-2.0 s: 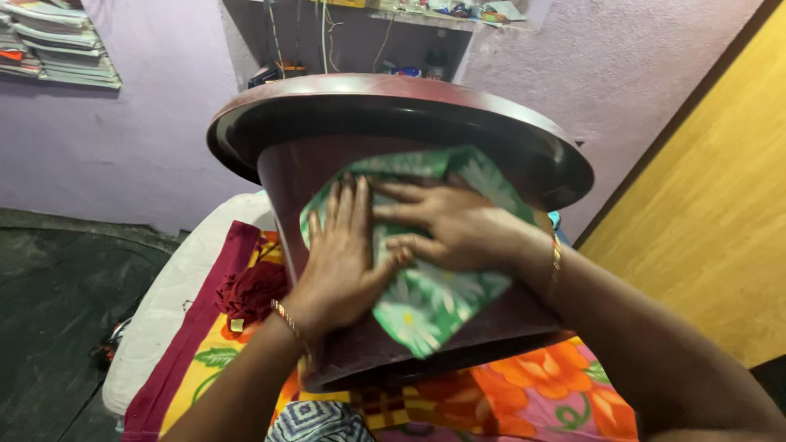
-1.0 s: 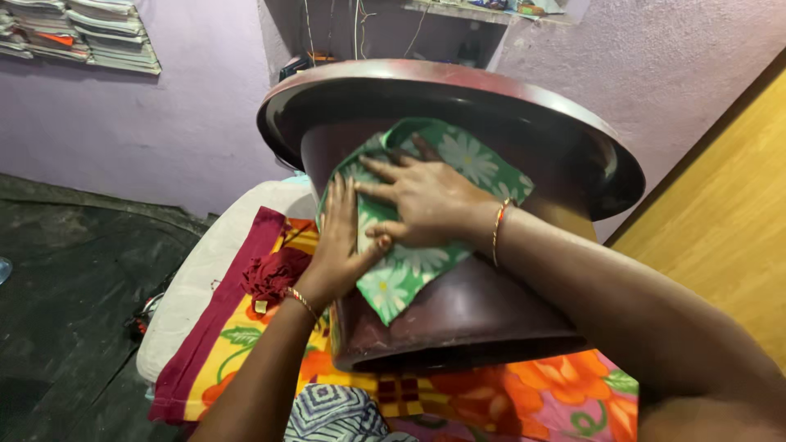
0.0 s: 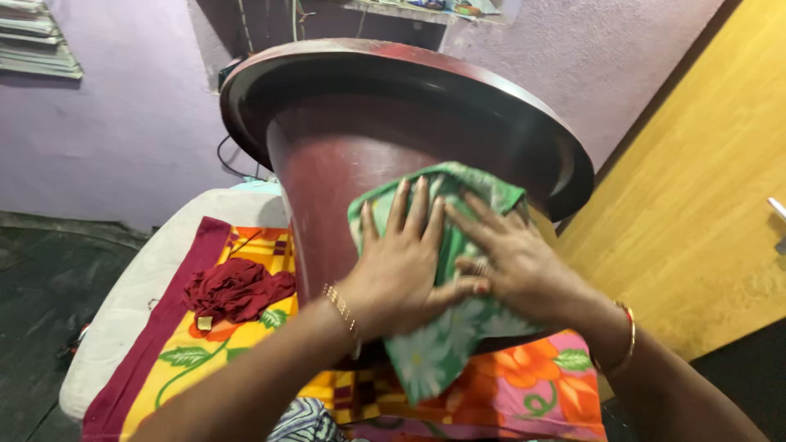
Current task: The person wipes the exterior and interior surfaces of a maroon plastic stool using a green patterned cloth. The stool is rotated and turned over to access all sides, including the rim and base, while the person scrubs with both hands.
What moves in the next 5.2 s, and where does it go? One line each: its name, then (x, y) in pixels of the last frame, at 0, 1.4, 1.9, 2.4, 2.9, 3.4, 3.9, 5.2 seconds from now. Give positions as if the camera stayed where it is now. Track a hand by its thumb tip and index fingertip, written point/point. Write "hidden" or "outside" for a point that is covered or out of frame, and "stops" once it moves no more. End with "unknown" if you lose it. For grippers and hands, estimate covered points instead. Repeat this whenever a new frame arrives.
maroon plastic stool: (405, 196) (344, 221) (343, 224) (324, 227) (323, 231) (286, 241) (283, 249) (238, 232)
green floral cloth: (442, 270) (452, 230) (452, 228) (474, 262) (440, 251) (338, 237) (384, 224) (336, 298)
left hand: (482, 287)/(435, 196) (483, 230)/(480, 165) (481, 228)/(475, 168) (507, 276)/(484, 223) (476, 271)/(453, 196) (356, 215)/(310, 159) (405, 214)/(372, 138) (359, 287)/(332, 191)
right hand: (460, 264)/(449, 208) (482, 205)/(478, 180) (476, 193)/(467, 173) (498, 247)/(486, 227) (466, 257)/(461, 209) (345, 201)/(343, 168) (380, 174)/(382, 136) (352, 288)/(340, 221)

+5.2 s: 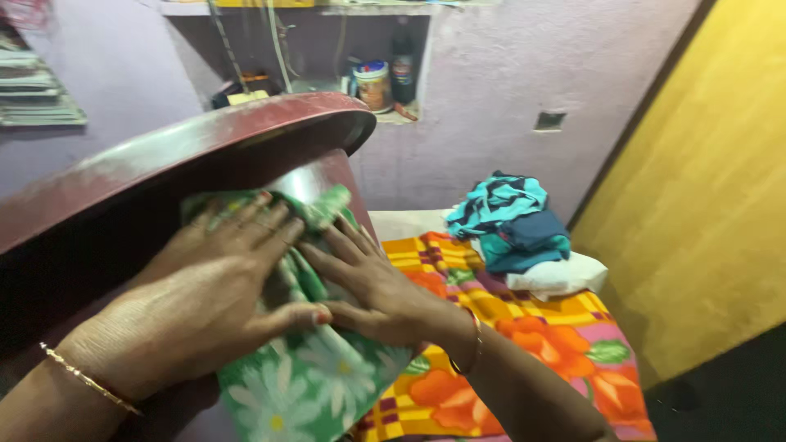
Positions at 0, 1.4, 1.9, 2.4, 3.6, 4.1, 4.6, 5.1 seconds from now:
maroon plastic stool: (184, 270) (207, 231) (217, 227) (220, 250) (211, 292) (200, 310) (199, 303) (203, 282)
green floral cloth: (301, 325) (283, 221) (302, 203) (342, 176) (393, 260) (325, 387) (357, 360) (367, 349)
left hand: (320, 314)/(286, 212) (255, 245)/(226, 156) (266, 270)/(238, 164) (267, 264)/(237, 169) (371, 238)/(376, 188) (360, 260)/(320, 257) (353, 292)/(342, 271) (335, 372)/(373, 222)
right hand: (321, 312)/(303, 241) (249, 223)/(232, 180) (278, 180)/(285, 122) (335, 159)/(332, 150) (373, 237)/(363, 236) outside/(239, 406) (312, 436)/(328, 356) (377, 344)/(341, 288)

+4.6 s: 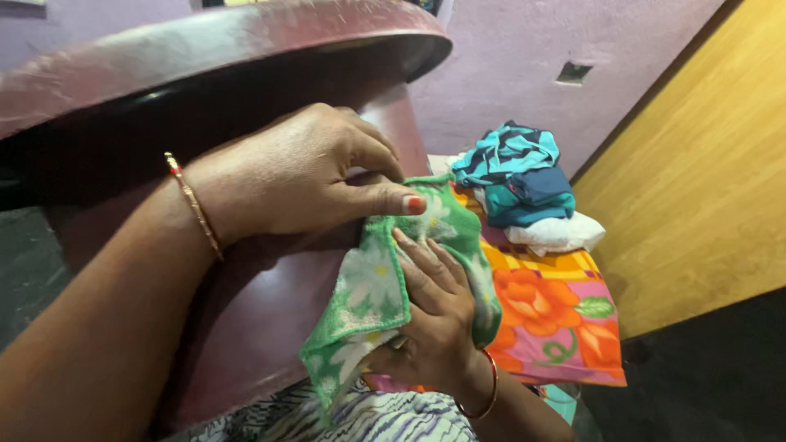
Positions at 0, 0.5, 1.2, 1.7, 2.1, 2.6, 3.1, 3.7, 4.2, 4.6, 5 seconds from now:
maroon plastic stool: (233, 203) (242, 178) (254, 168) (267, 165) (261, 179) (277, 172) (282, 179) (289, 172) (300, 168) (263, 167) (265, 156)
green floral cloth: (393, 282) (409, 270) (399, 255) (388, 258) (404, 266) (414, 274) (409, 269) (489, 245) (480, 241) (364, 287) (374, 272)
left hand: (406, 209)/(384, 190) (373, 290)/(428, 139) (337, 329)/(401, 193) (337, 337)/(398, 193) (371, 312)/(421, 159) (485, 170)/(463, 116) (505, 162)/(468, 129) (522, 201)/(467, 178) (398, 185)/(401, 147) (372, 134)/(400, 130) (416, 129)/(422, 159)
right hand: (344, 350)/(363, 276) (423, 265)/(382, 208) (508, 204)/(506, 180) (469, 252)/(465, 229) (419, 283)/(434, 220) (318, 346)/(325, 242) (380, 316)/(353, 295) (455, 256)/(491, 229) (423, 262)/(445, 225) (299, 398)/(302, 294) (293, 331)/(297, 290)

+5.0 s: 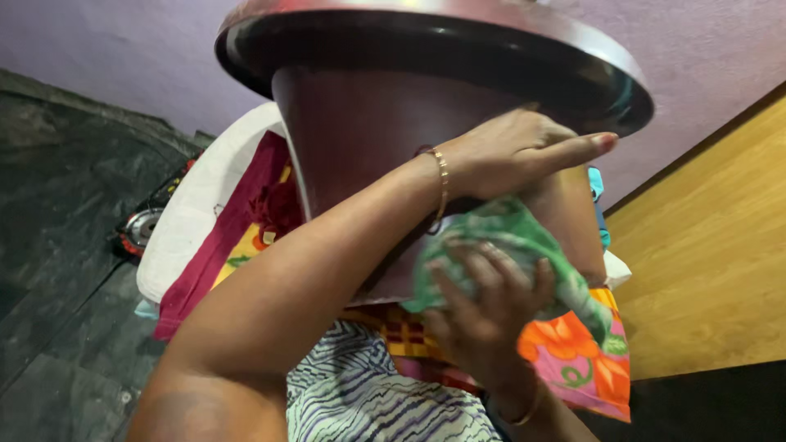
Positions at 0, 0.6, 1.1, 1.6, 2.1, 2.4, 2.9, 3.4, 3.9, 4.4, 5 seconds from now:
maroon plastic stool: (436, 141) (444, 152) (430, 166) (423, 168) (463, 185) (454, 189) (452, 165) (450, 144) (454, 171) (458, 178) (450, 183)
green floral cloth: (510, 264) (520, 279) (597, 269) (601, 278) (607, 291) (506, 303) (380, 270) (464, 236) (453, 139) (535, 179) (577, 198)
left hand: (602, 146)/(563, 174) (593, 161)/(584, 167) (564, 189)/(567, 158) (565, 169)/(555, 147) (620, 174)/(558, 195) (639, 168)/(551, 194) (599, 123)/(570, 176) (477, 53)/(548, 85) (464, 53)/(515, 72) (446, 67)/(491, 64) (452, 73)/(480, 74)
right hand: (419, 300)/(433, 264) (477, 298)/(473, 279) (533, 262)/(548, 255) (476, 284)/(480, 279) (563, 289)/(587, 275) (414, 320)/(450, 282) (346, 330)/(336, 302) (523, 205)/(515, 175) (489, 154)/(497, 144) (569, 180)/(556, 160) (584, 182)/(575, 174)

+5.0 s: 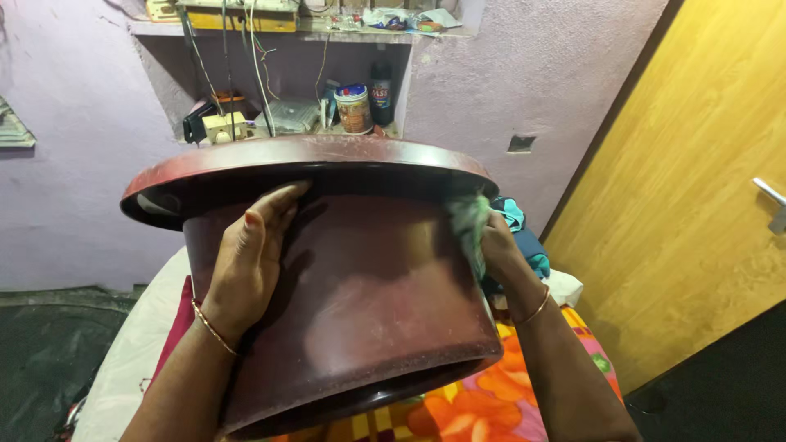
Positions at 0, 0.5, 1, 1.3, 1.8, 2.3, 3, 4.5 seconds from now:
maroon plastic stool: (332, 276) (327, 270) (331, 270) (332, 271) (332, 262) (313, 275) (327, 277) (362, 272)
green floral cloth: (469, 233) (336, 344) (498, 289) (406, 310) (486, 285) (483, 286) (496, 169) (598, 309)
left hand: (247, 212)/(301, 186) (246, 214)/(302, 188) (246, 207)/(305, 186) (288, 220)/(317, 195) (308, 232)/(313, 199) (282, 253)/(278, 213) (100, 178)/(160, 175) (146, 320)/(148, 278)
right hand: (468, 218)/(458, 213) (377, 332)/(353, 290) (492, 289)/(482, 282) (429, 307)/(417, 269) (488, 292)/(482, 269) (453, 294)/(448, 285) (462, 156)/(461, 151) (543, 252)/(537, 250)

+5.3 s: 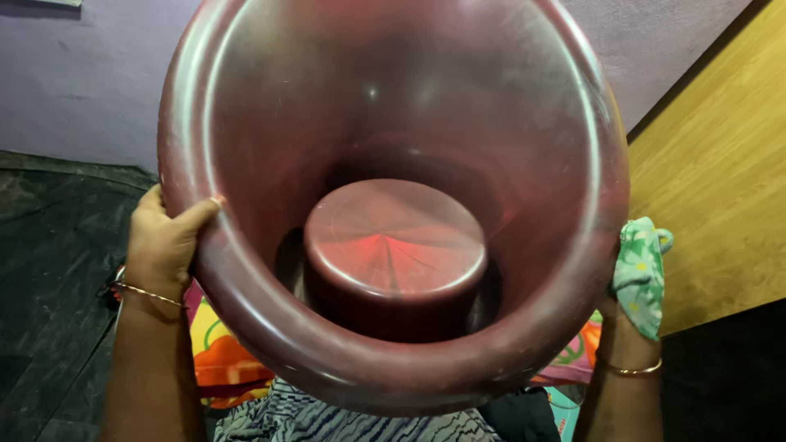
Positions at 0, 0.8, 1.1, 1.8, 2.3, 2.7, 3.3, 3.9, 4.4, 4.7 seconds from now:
maroon plastic stool: (393, 203) (380, 186) stops
green floral cloth: (640, 273) (396, 254) (389, 228) (386, 228) (364, 229) (385, 221) (392, 244) (382, 240) (416, 222) (431, 246)
left hand: (215, 201)/(196, 184) (408, 229)/(391, 174) (385, 217)/(388, 198) (352, 176)/(350, 173) (335, 193)/(337, 180) (347, 197)/(348, 184) (352, 249)/(352, 225) (367, 248)/(376, 229) (394, 216)/(385, 193) (412, 253)/(399, 225)
right hand: (618, 218)/(606, 223) (401, 194)/(397, 199) (408, 194)/(401, 187) (421, 186)/(432, 172) (392, 231)/(387, 217) (437, 202)/(436, 199) (405, 223)/(402, 203) (367, 261)/(353, 228) (391, 229)/(390, 196) (411, 266)/(405, 228)

